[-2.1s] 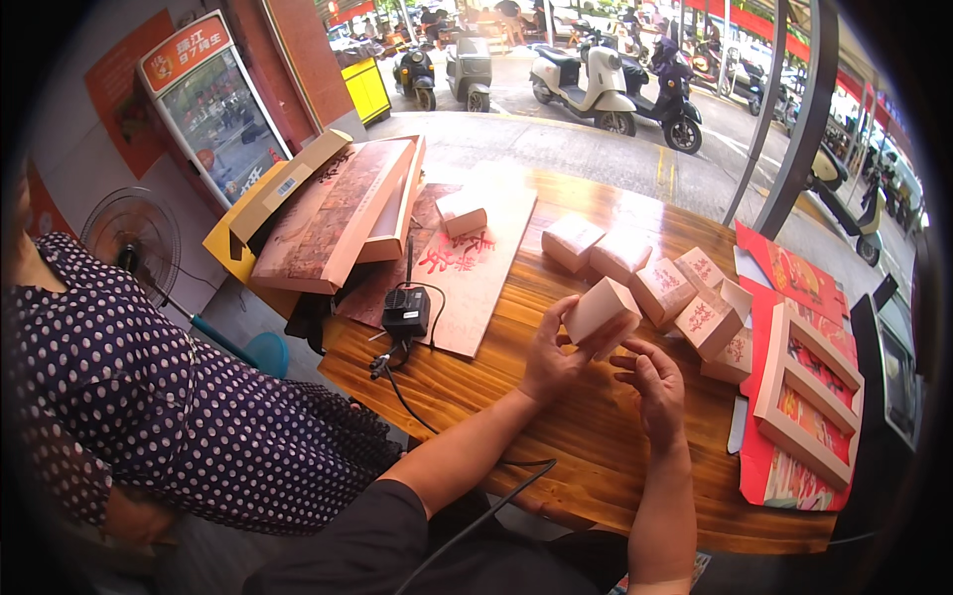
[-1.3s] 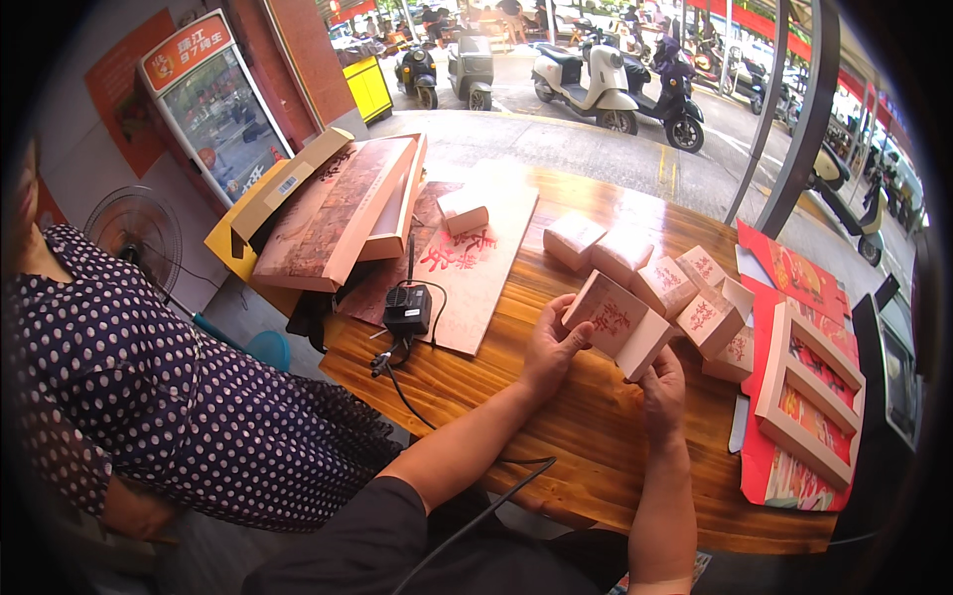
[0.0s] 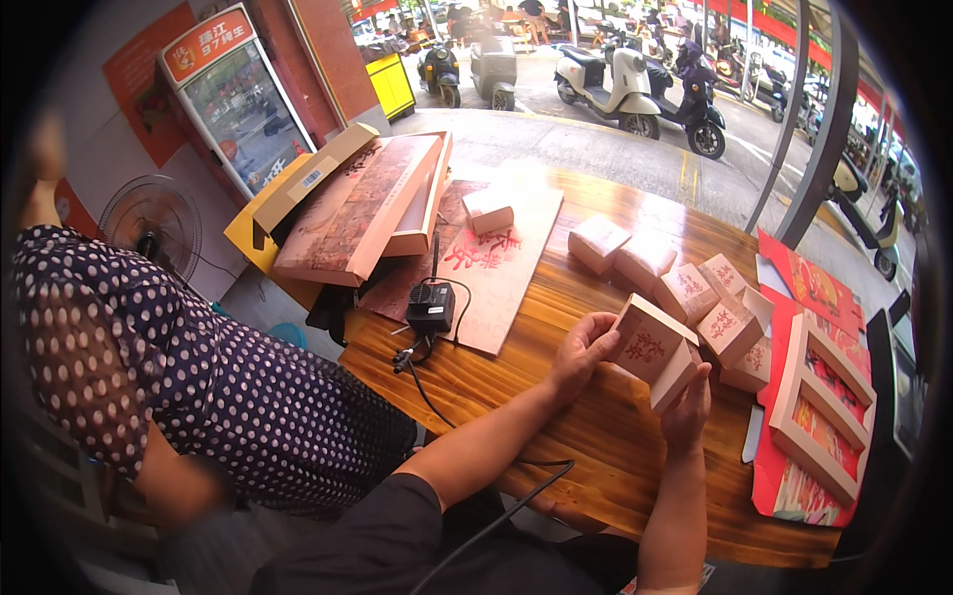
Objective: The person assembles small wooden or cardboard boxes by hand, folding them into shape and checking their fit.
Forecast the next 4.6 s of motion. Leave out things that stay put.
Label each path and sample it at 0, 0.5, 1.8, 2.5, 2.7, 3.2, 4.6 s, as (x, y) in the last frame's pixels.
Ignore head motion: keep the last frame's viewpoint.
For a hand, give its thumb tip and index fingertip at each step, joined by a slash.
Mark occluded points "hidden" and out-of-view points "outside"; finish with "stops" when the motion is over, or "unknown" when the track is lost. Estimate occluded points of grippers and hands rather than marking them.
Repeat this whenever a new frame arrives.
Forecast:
small pink cardboard box with red characters: (651, 347) (643, 345) (642, 350) (646, 364) (650, 354) (671, 343) (640, 352)
left hand: (614, 332)/(621, 320) (606, 325)/(617, 318) (590, 318)/(613, 319) (609, 327)/(621, 325) (596, 320)/(600, 305) (622, 343)/(628, 334) (607, 334)/(615, 307)
right hand: (711, 362)/(674, 334) (665, 368)/(660, 346) (667, 377)/(662, 344) (693, 379)/(673, 348) (696, 372)/(680, 345) (714, 365)/(704, 336) (645, 391)/(649, 350)

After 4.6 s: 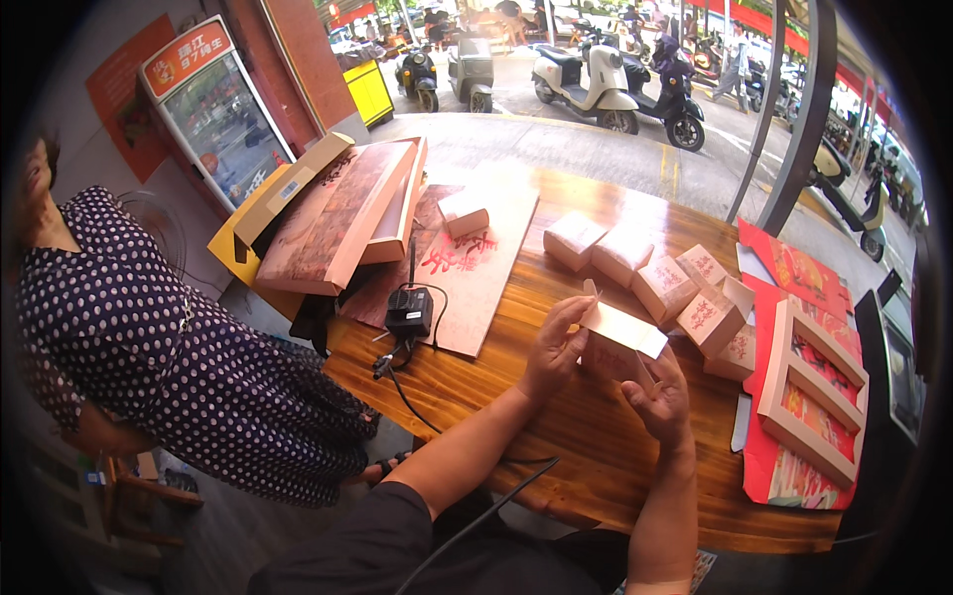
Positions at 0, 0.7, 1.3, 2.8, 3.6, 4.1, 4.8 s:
small pink cardboard box with red characters: (618, 347) (627, 363) (628, 374) (614, 338) (616, 357) (631, 338) (614, 341)
left hand: (584, 330)/(591, 303) (603, 364)/(585, 294) (603, 377)/(588, 302) (583, 320)/(585, 303) (583, 361)/(625, 352) (590, 332)/(603, 309) (600, 345)/(590, 294)
right hand: (625, 385)/(628, 344) (652, 378)/(642, 359) (655, 383)/(663, 368) (654, 362)/(643, 334) (616, 367)/(668, 315) (642, 354)/(679, 315) (637, 366)/(654, 313)

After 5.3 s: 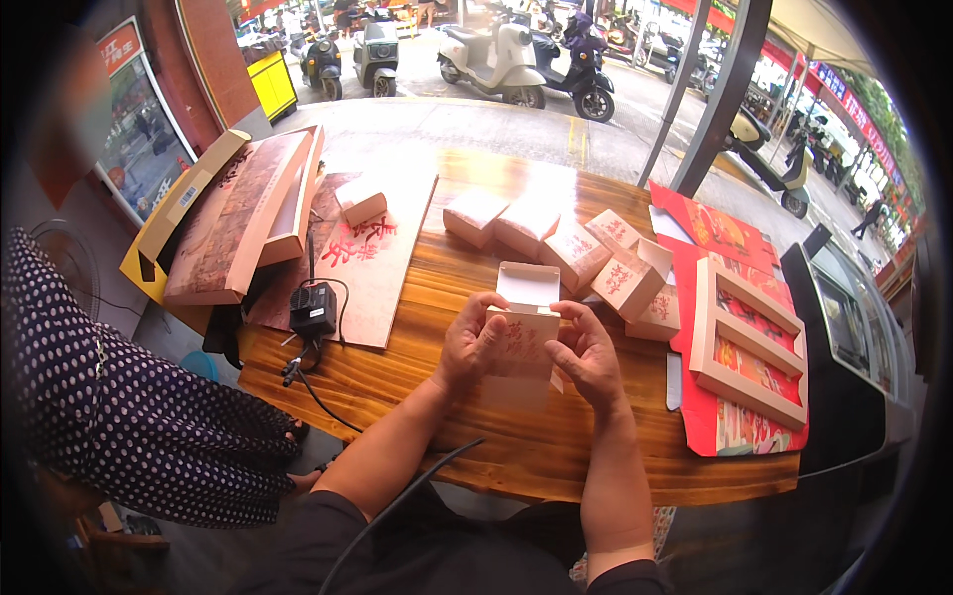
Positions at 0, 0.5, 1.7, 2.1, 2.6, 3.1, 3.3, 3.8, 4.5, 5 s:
small pink cardboard box with red characters: (524, 338) (516, 345) (516, 356) (516, 357) (518, 358) (510, 352) (518, 350) (526, 355) (558, 355) (532, 319)
left hand: (500, 321)/(508, 305) (496, 313)/(499, 312) (503, 319)/(504, 301) (505, 320)/(502, 298) (510, 324)/(507, 300) (494, 306)/(502, 300) (499, 312)/(507, 298) (508, 323)/(512, 314) (531, 365)/(542, 312) (516, 323)/(505, 280)
right hand: (547, 346)/(553, 307) (540, 335)/(552, 319) (544, 331)/(549, 328) (546, 330)/(551, 329) (548, 333)/(551, 329) (528, 344)/(535, 324) (536, 335)/(538, 317) (548, 326)/(541, 319) (577, 313)/(564, 314) (564, 320)/(575, 280)

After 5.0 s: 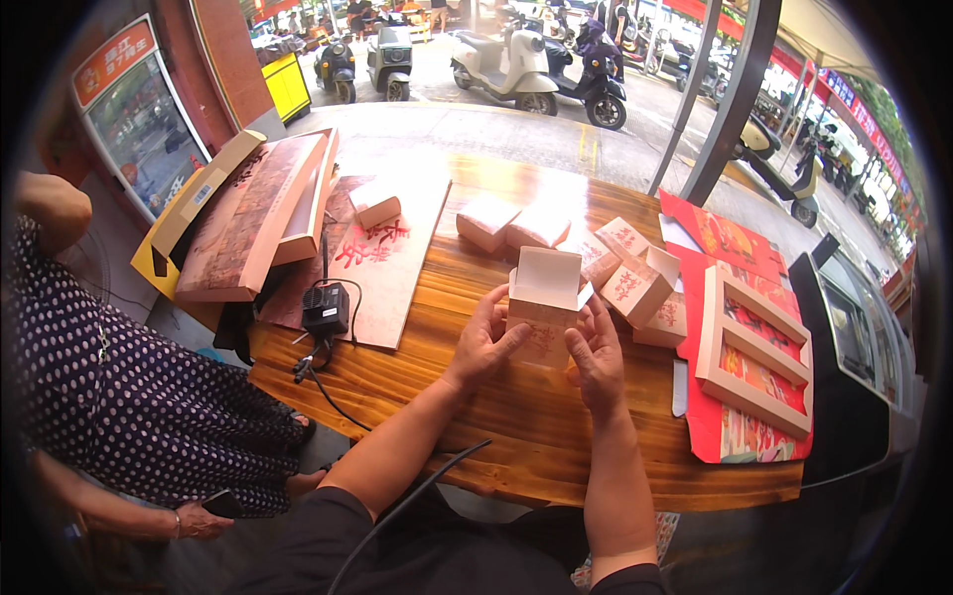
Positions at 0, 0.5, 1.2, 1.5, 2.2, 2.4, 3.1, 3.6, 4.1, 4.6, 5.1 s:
small pink cardboard box with red characters: (543, 324) (540, 335) (541, 339) (538, 342) (537, 342) (537, 342) (540, 336) (551, 333) (538, 326) (551, 327) (556, 328)
left hand: (528, 327)/(517, 285) (522, 327)/(527, 304) (523, 329)/(525, 324) (520, 327)/(516, 311) (522, 329)/(522, 316) (520, 332)/(522, 321) (523, 327)/(518, 294) (539, 353)/(533, 293) (539, 342)/(525, 300) (544, 355)/(527, 297) (544, 359)/(535, 302)
right hand: (575, 326)/(586, 287) (562, 334)/(579, 289) (560, 345)/(563, 328) (556, 348)/(565, 329) (560, 334)/(566, 325) (561, 334)/(566, 327) (560, 342)/(570, 313) (590, 316)/(571, 325) (571, 332)/(572, 305) (561, 333)/(572, 313) (602, 315)/(581, 320)

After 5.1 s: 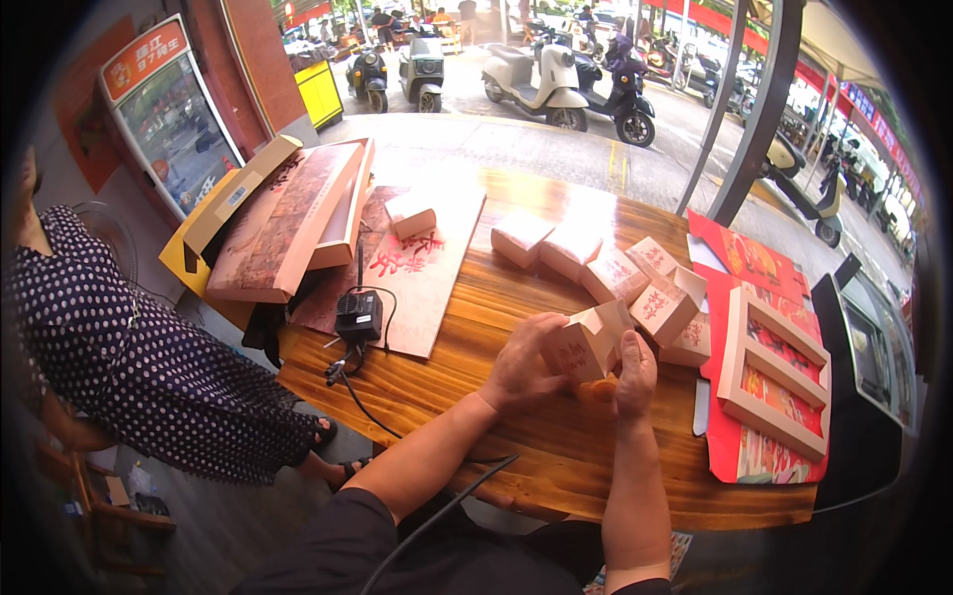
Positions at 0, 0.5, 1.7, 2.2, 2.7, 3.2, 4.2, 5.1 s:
small pink cardboard box with red characters: (584, 344) (589, 355) (585, 350) (579, 345) (565, 338) (559, 336) (564, 346) (568, 345)
left hand: (571, 374)/(565, 318) (577, 378)/(576, 327) (560, 346)/(555, 322) (549, 338)/(536, 313) (542, 338)/(543, 332) (537, 334)/(530, 298) (545, 341)/(547, 319) (547, 333)/(552, 311)
right hand: (628, 333)/(608, 337) (628, 335)/(626, 331) (626, 340)/(625, 314) (613, 333)/(616, 334) (585, 342)/(591, 331) (579, 345)/(597, 315) (585, 351)/(590, 332) (587, 353)/(594, 323)

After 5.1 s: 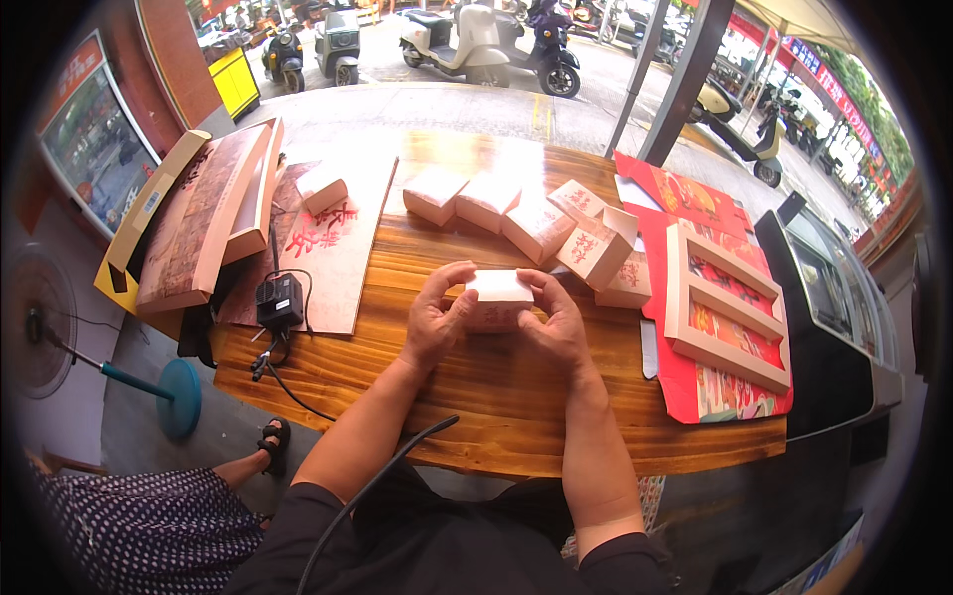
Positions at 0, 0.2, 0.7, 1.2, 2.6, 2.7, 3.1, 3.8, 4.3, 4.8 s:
small pink cardboard box with red characters: (496, 300) (522, 282) (500, 299) (493, 303) (504, 309) (514, 308) (503, 294) (485, 272) (492, 280) (494, 284)
left hand: (471, 290)/(474, 267) (460, 291)/(462, 253) (487, 322)/(476, 263) (491, 314)/(478, 264) (499, 323)/(491, 271) (496, 318)/(490, 268) (474, 293)/(481, 265) (466, 282)/(453, 246) (476, 291)/(456, 244) (474, 293)/(456, 245)
right hand: (518, 306)/(521, 274) (558, 276)/(545, 270) (548, 276)/(521, 299) (544, 284)/(534, 272) (561, 282)/(559, 275) (569, 279)/(566, 272) (570, 276)/(540, 271) (511, 304)/(524, 264) (515, 298)/(527, 264) (534, 287)/(522, 268)

